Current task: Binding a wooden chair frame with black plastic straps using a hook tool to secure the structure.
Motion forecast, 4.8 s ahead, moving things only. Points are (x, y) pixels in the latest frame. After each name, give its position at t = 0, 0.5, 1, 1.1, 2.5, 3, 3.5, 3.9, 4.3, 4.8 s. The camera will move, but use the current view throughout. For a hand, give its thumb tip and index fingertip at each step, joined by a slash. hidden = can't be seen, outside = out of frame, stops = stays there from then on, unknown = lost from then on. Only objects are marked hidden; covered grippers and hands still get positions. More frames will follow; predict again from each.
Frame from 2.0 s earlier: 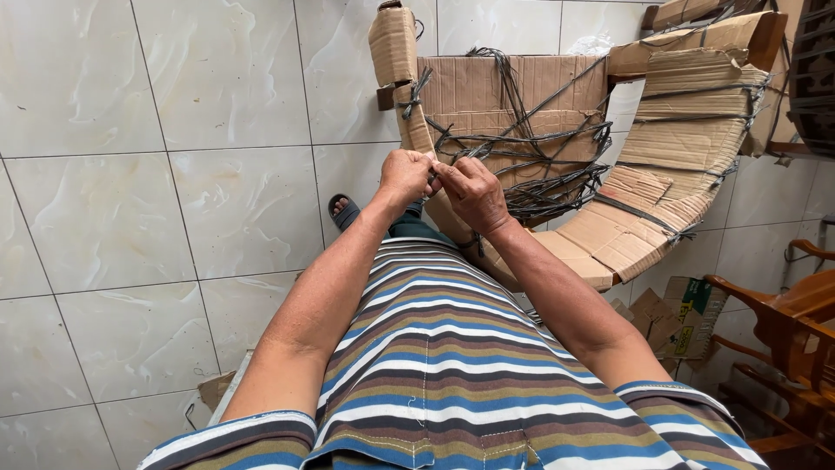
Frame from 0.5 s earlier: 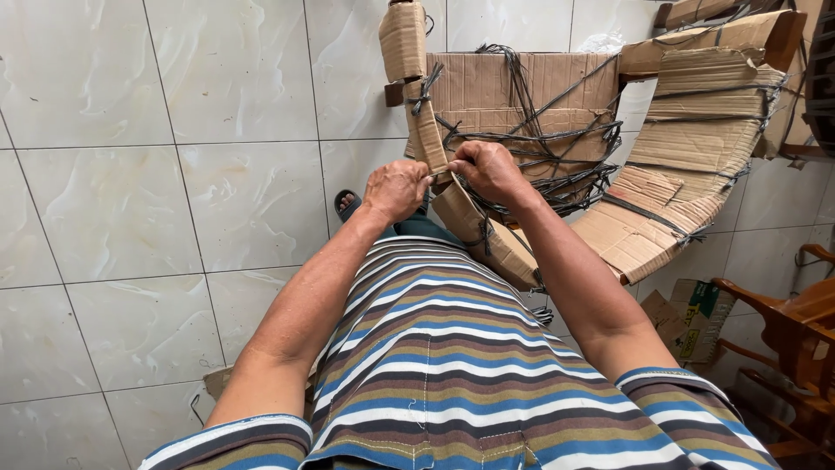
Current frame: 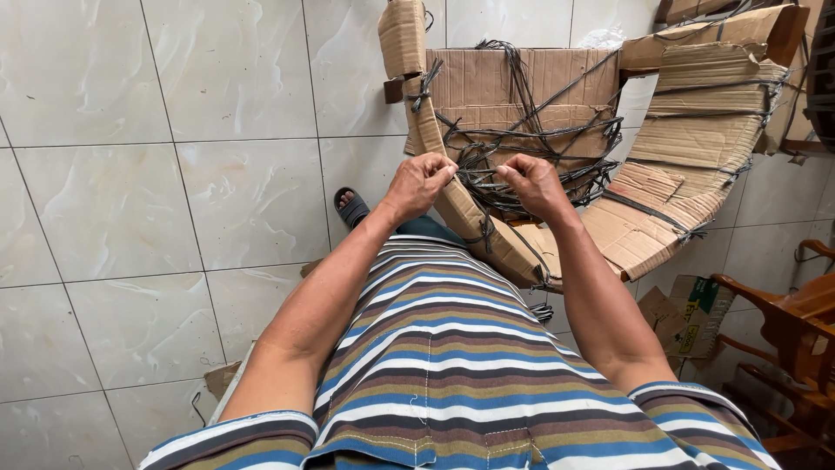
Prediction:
black plastic strap (first): (472, 172) (469, 161) (451, 137) (450, 137) (443, 157) (448, 167) stops
left hand: (454, 168)/(450, 180) (462, 170)/(461, 163) (458, 164)/(459, 165) (461, 165)/(459, 165) (441, 171)/(439, 134) (435, 167)/(450, 141) (445, 178)/(440, 173) (439, 178)/(436, 177) (431, 192)/(427, 190) (426, 190)/(422, 189)
right hand: (500, 170)/(500, 177) (482, 160)/(482, 164) (468, 142)/(461, 130) (455, 149)/(450, 146) (449, 166)/(442, 158) (452, 168)/(449, 172) (450, 168)/(450, 170) (448, 166)/(449, 168) (453, 159)/(456, 166) (480, 151)/(472, 153)

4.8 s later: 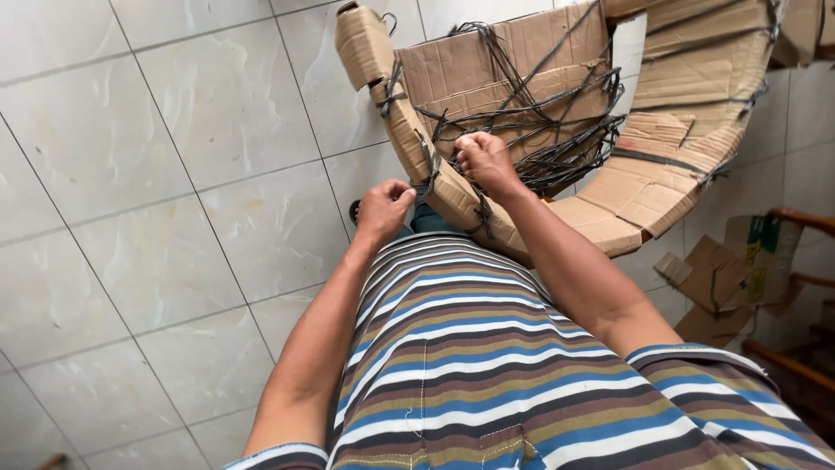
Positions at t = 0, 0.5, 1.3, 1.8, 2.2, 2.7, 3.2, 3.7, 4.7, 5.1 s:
black plastic strap (second): hidden hidden (439, 133) (439, 133) (439, 125) (458, 110) (611, 43) (458, 171) (394, 199) (448, 177)
left hand: (417, 191)/(414, 191) (413, 126)/(368, 116) (400, 125)/(361, 118) (404, 109)/(368, 110) (406, 104)/(380, 103) (406, 108)/(383, 107) (403, 105)/(356, 113) (440, 182)/(453, 187) (155, 236)/(168, 243) (165, 239)/(163, 238)
right hand: (464, 141)/(457, 144) (479, 187)/(474, 192) (480, 176)/(476, 178) (450, 130)/(438, 117) (448, 123)/(438, 105) (469, 98)/(467, 82) (638, 70)/(636, 24) (452, 212)/(429, 177) (554, 171)/(545, 195) (673, 136)/(646, 162)

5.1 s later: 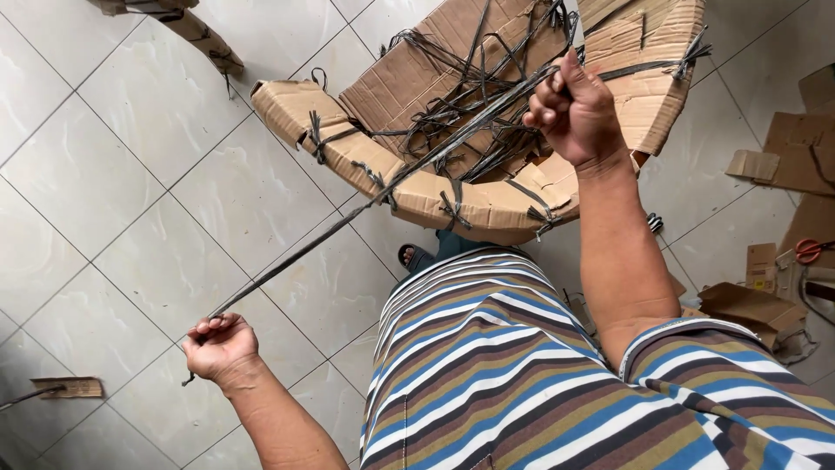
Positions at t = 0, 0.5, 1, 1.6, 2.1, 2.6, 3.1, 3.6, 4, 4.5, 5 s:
black plastic strap (second): (389, 189) (401, 151) (386, 153) (356, 193) (336, 189) (368, 189) (441, 64) (391, 133) (396, 118) (387, 138) (371, 151)
left hand: (197, 334)/(193, 334) (187, 284)/(201, 280) (196, 287)/(203, 287) (191, 313)/(193, 315) (201, 251)/(226, 256) (279, 182)/(307, 189) (304, 214)/(322, 210) (330, 235)/(341, 231) (355, 223)/(364, 220) (382, 147)/(404, 145) (366, 153)/(372, 150)
right hand: (571, 53)/(561, 90) (584, 21)/(572, 47) (563, 17)/(549, 36) (538, 17)/(525, 37) (494, 53)/(518, 9) (387, 176)/(381, 185) (460, 56)/(457, 57) (400, 136)/(398, 138) (372, 156)/(378, 158) (398, 163)/(404, 164) (405, 158)/(414, 160)

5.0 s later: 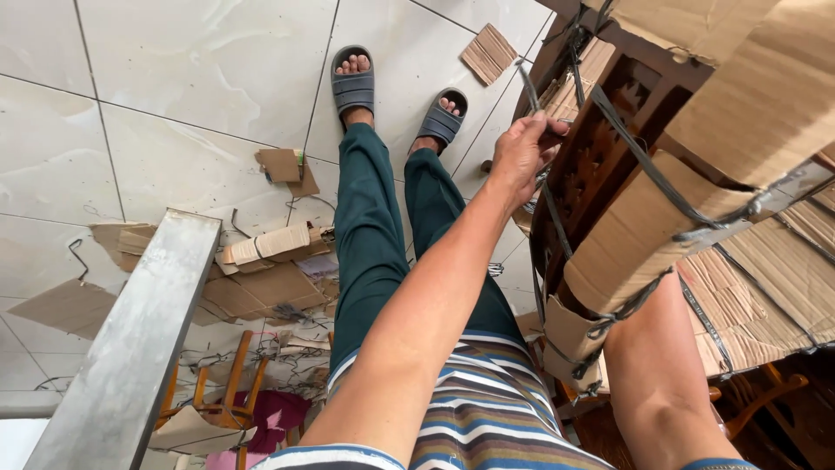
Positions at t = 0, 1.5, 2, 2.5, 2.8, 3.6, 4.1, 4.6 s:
black plastic strap (second): (532, 94) (752, 348) (799, 366) (723, 285) (718, 264) (718, 299) (706, 262) (671, 289)
left hand: (542, 110)/(550, 120) (720, 404)/(693, 402) outside/(834, 399) (642, 290)/(676, 291) (665, 259)/(663, 258) (673, 275)/(661, 276) (659, 251)/(643, 258) (661, 253)/(635, 265)
right hand: (539, 152)/(536, 158) (753, 346)/(714, 331) (718, 361)/(716, 345) (682, 290)/(669, 291) (709, 307)/(716, 281) (786, 344)/(800, 333) (705, 312)/(768, 302) (669, 317)/(707, 310)

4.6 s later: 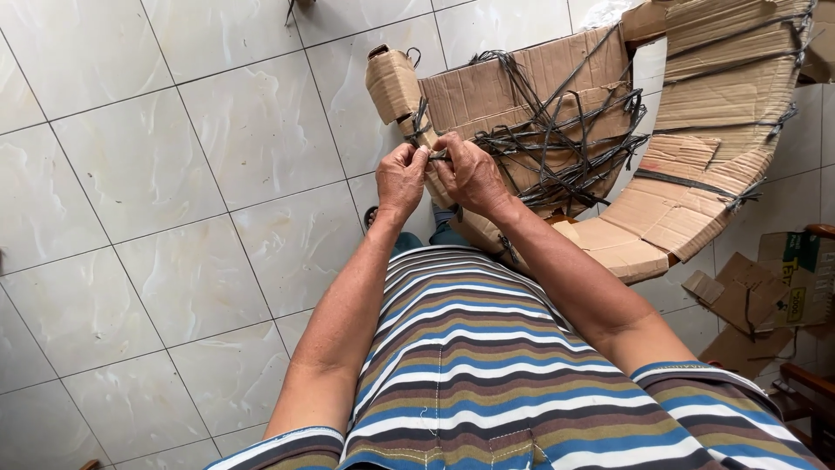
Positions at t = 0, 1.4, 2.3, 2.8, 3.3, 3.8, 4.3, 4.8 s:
black plastic strap (second): (436, 155) (427, 166) (438, 164) (439, 163) (447, 159) (439, 163) (453, 157) (432, 154)
left hand: (423, 148)/(426, 161) (434, 177)/(422, 168) (412, 181)/(415, 180) (414, 187)/(422, 180) (438, 170)/(434, 190) (412, 171)/(415, 191) (443, 160)/(445, 153) (443, 161)/(447, 161)
right hand: (437, 164)/(437, 148) (430, 165)/(430, 168) (457, 151)/(461, 154) (459, 152)/(462, 157) (460, 153)/(463, 157) (459, 149)/(463, 153) (474, 157)/(477, 163) (445, 137)/(434, 125)

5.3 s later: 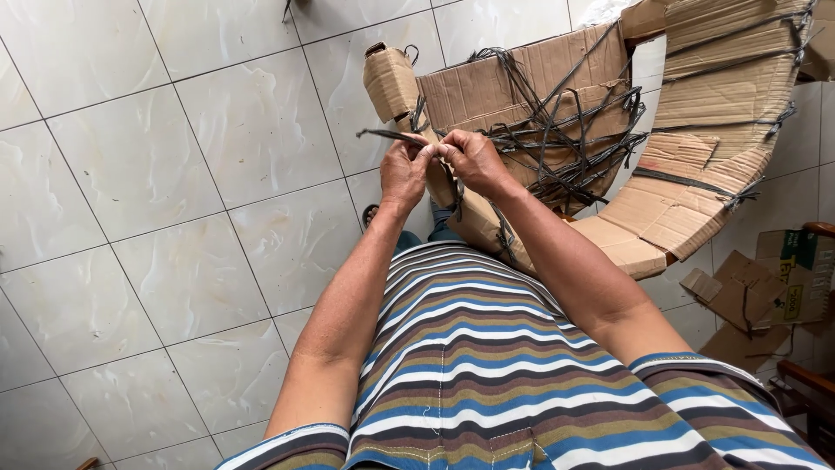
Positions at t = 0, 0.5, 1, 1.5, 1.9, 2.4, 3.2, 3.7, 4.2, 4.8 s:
black plastic strap (second): (415, 141) (420, 131) (420, 142) (421, 137) (430, 151) (432, 151) (431, 158) stops
left hand: (431, 146)/(431, 142) (426, 157)/(415, 132) (429, 165)/(418, 131) (421, 164)/(419, 132) (422, 163)/(424, 164) (427, 170)/(423, 169) (421, 177)/(423, 172) (421, 180)/(423, 183) (415, 187)/(414, 193) (408, 271)/(406, 274)
right hand: (437, 146)/(435, 150) (434, 153)/(436, 151) (434, 159)/(428, 153) (430, 160)/(433, 162) (430, 158)/(432, 165) (431, 156)/(433, 159) (435, 147)/(442, 156) (435, 148)/(443, 156) (454, 141)/(457, 148) (568, 207)/(565, 207)

